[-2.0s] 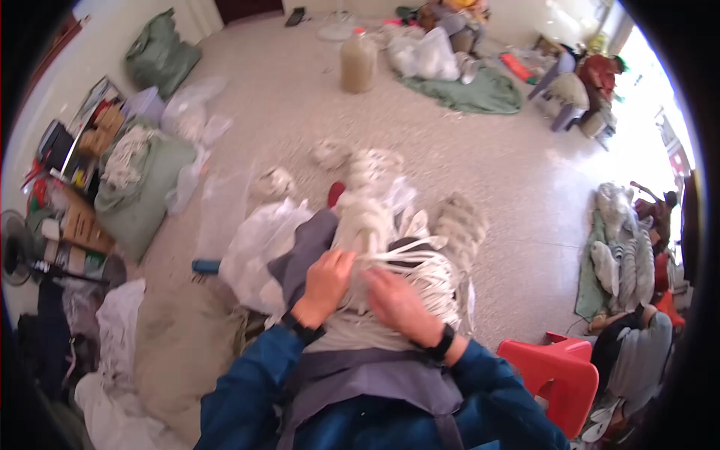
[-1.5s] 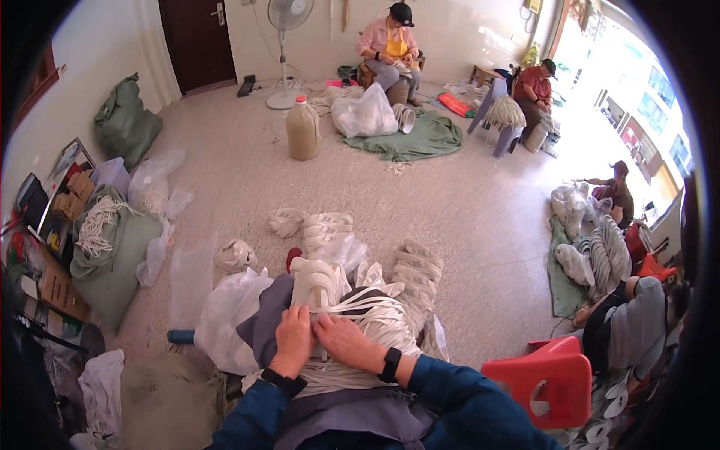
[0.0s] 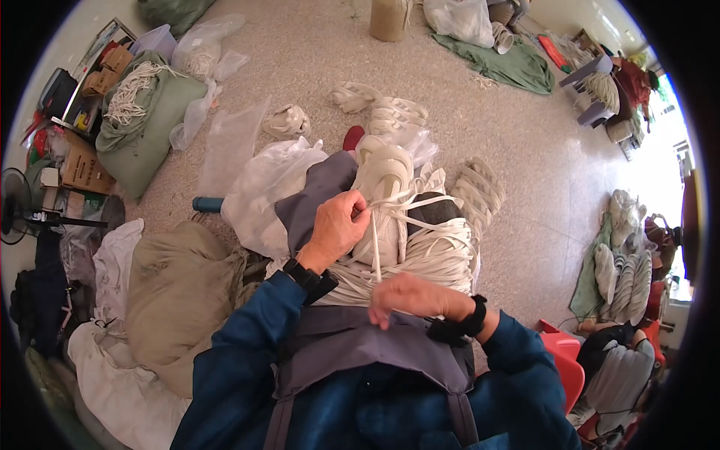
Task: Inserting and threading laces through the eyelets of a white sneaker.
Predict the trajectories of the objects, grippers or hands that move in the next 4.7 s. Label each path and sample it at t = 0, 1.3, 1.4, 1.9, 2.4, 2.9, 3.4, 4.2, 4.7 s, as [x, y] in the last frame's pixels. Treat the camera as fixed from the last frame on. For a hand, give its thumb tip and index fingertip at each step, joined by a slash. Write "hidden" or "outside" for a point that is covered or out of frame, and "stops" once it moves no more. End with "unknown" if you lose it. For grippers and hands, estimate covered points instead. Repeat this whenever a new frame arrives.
white sneaker: [382, 197] [382, 197] [382, 197] [382, 197] [386, 188] [379, 195] [355, 212] [355, 212] [366, 210]
flat white shoelace: [385, 208] [393, 207] [393, 207] [396, 210] [412, 223] [445, 307] [450, 254] [375, 217] [390, 251]
left hand: [370, 211]/[361, 207] [340, 240]/[347, 231] [333, 236]/[338, 231] [348, 235]/[350, 222] [398, 225]/[361, 186] [391, 237]/[357, 195] [412, 272]/[411, 265] [400, 256]/[399, 251] [430, 356]/[409, 376]
right hand: [377, 304]/[385, 320] [361, 224]/[359, 218] [354, 227]/[352, 221] [367, 236]/[362, 229] [416, 253]/[411, 250] [655, 332]/[645, 305] [583, 186]/[574, 174] [335, 185]/[343, 181] [383, 178]/[389, 180]

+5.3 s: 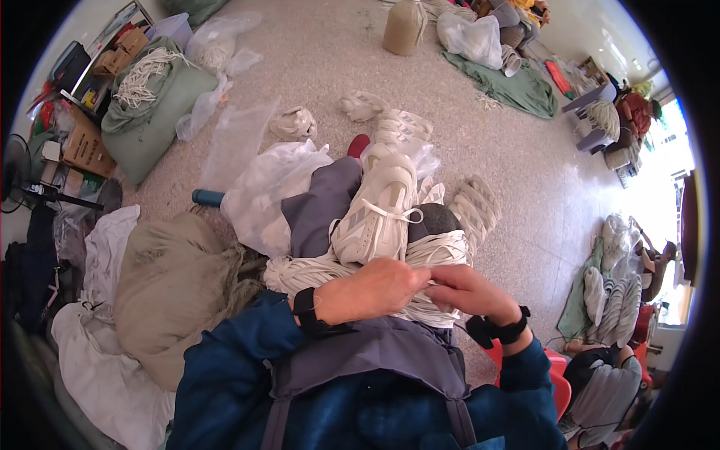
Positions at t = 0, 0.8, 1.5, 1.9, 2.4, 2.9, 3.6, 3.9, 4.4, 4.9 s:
flat white shoelace: [394, 218] [389, 217] [391, 217] [397, 264] [390, 284] [391, 235] [386, 241] [398, 236] [394, 286] [389, 279]
left hand: [419, 287]/[416, 281] [410, 281]/[402, 277] [424, 276]/[415, 275] [430, 343]/[414, 363] [415, 370]/[401, 385] [380, 297]/[376, 293] [374, 273]/[372, 269] [384, 272]/[382, 268] [424, 369]/[416, 389] [400, 344]/[400, 357]
right hand: [428, 293]/[417, 285] [410, 231]/[406, 228] [409, 192]/[412, 169] [386, 188]/[390, 157] [384, 186]/[388, 156] [403, 216]/[404, 213] [387, 207]/[392, 207] [397, 183]/[396, 187] [390, 191]/[383, 189] [424, 223]/[415, 219]

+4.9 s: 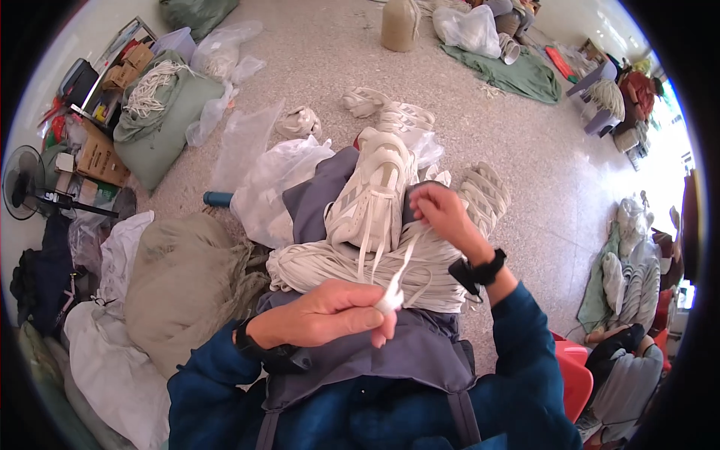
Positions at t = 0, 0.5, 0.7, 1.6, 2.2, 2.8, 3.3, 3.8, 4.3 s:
flat white shoelace: [370, 242] [373, 211] [366, 209] [387, 263] [356, 245] [381, 206] [375, 203] [368, 199] [367, 208]
left hand: [384, 311]/[387, 329] [360, 216]/[364, 223] [351, 221]/[354, 226] [418, 355]/[407, 366] [342, 259]/[339, 253] [346, 210]/[350, 219] [195, 217]/[198, 217] [119, 209]/[120, 211] [281, 224]/[287, 228]
right hand: [419, 200]/[410, 198] [393, 243]/[397, 222] [395, 237]/[396, 220] [404, 206]/[393, 194] [376, 270]/[367, 252] [436, 251]/[423, 246] [580, 271]/[574, 282] [617, 313]/[614, 311] [452, 231]/[451, 219]

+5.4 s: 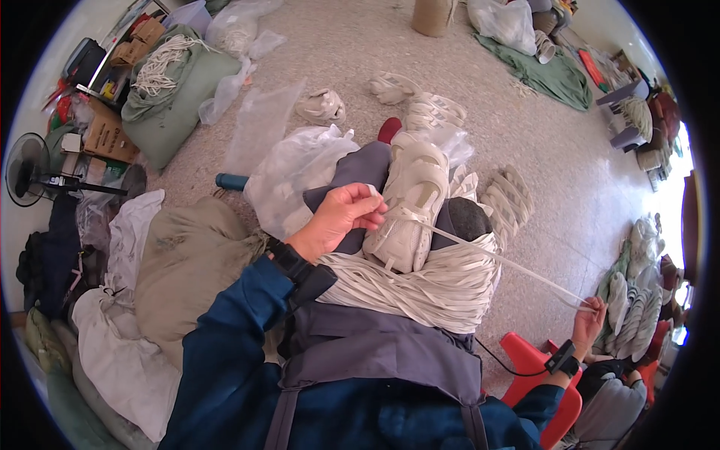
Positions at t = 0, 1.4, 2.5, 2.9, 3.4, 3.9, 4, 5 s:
flat white shoelace: [433, 229] [411, 229] [399, 224] [398, 222] [383, 214] [387, 211] [384, 210] [374, 214]
left hand: [377, 197]/[382, 198] [462, 308]/[489, 300] [507, 371]/[559, 297] [407, 265]/[409, 248] [419, 253]/[413, 226] [422, 251]/[415, 221] [421, 251]/[416, 222] [421, 232]/[423, 227]
right hand: [608, 305]/[603, 309] [451, 262]/[449, 263] [457, 249]/[455, 255] [448, 247]/[444, 245] [441, 232]/[444, 235] [436, 228]/[438, 226] [435, 230]/[436, 226] [428, 237]/[436, 235]

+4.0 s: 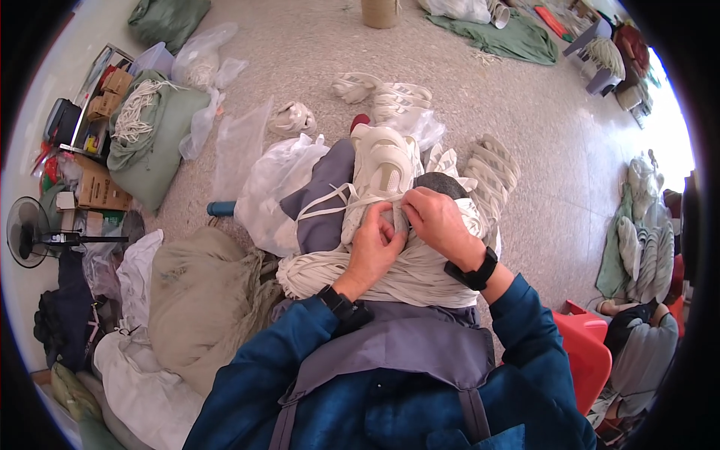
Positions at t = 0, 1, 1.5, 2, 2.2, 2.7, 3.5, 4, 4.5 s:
flat white shoelace: [354, 201] [348, 207] [344, 213] [375, 206] [382, 207] [341, 220] [310, 209] [321, 204] [318, 203]
left hand: [402, 233]/[390, 206] [396, 215]/[398, 210] [297, 259]/[294, 250] [377, 224]/[373, 211] [377, 222]/[374, 212] [227, 252]/[223, 254] [366, 213]/[358, 200] [369, 215]/[363, 191] [366, 201]/[367, 191]
right hand: [408, 209]/[409, 205] [404, 218]/[412, 214] [404, 208]/[404, 197] [404, 224]/[405, 219] [406, 230]/[407, 223] [401, 232]/[404, 221] [395, 229]/[380, 217] [393, 219]/[376, 199] [383, 210]/[377, 200]

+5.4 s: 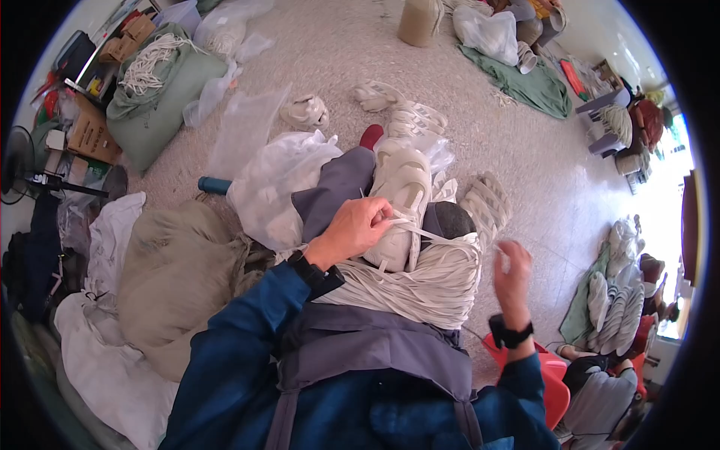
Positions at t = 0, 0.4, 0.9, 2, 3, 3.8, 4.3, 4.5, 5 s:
flat white shoelace: [425, 234] [397, 221] [419, 250] [387, 229] [405, 238] [399, 226] [388, 229] stops
left hand: [386, 221]/[382, 216] [386, 219]/[378, 223] [384, 229]/[380, 218] [373, 239]/[370, 229] [379, 234]/[381, 228] [231, 152]/[245, 141] [149, 219]/[152, 215] [121, 222]/[123, 218] [310, 226]/[311, 228]
right hand: [498, 256]/[499, 247] [412, 234]/[423, 237] [476, 305]/[481, 311] [399, 248]/[397, 252] [400, 276]/[396, 272] [493, 265]/[483, 282] [580, 299]/[573, 306] [588, 308]/[583, 305] [450, 262]/[443, 262]

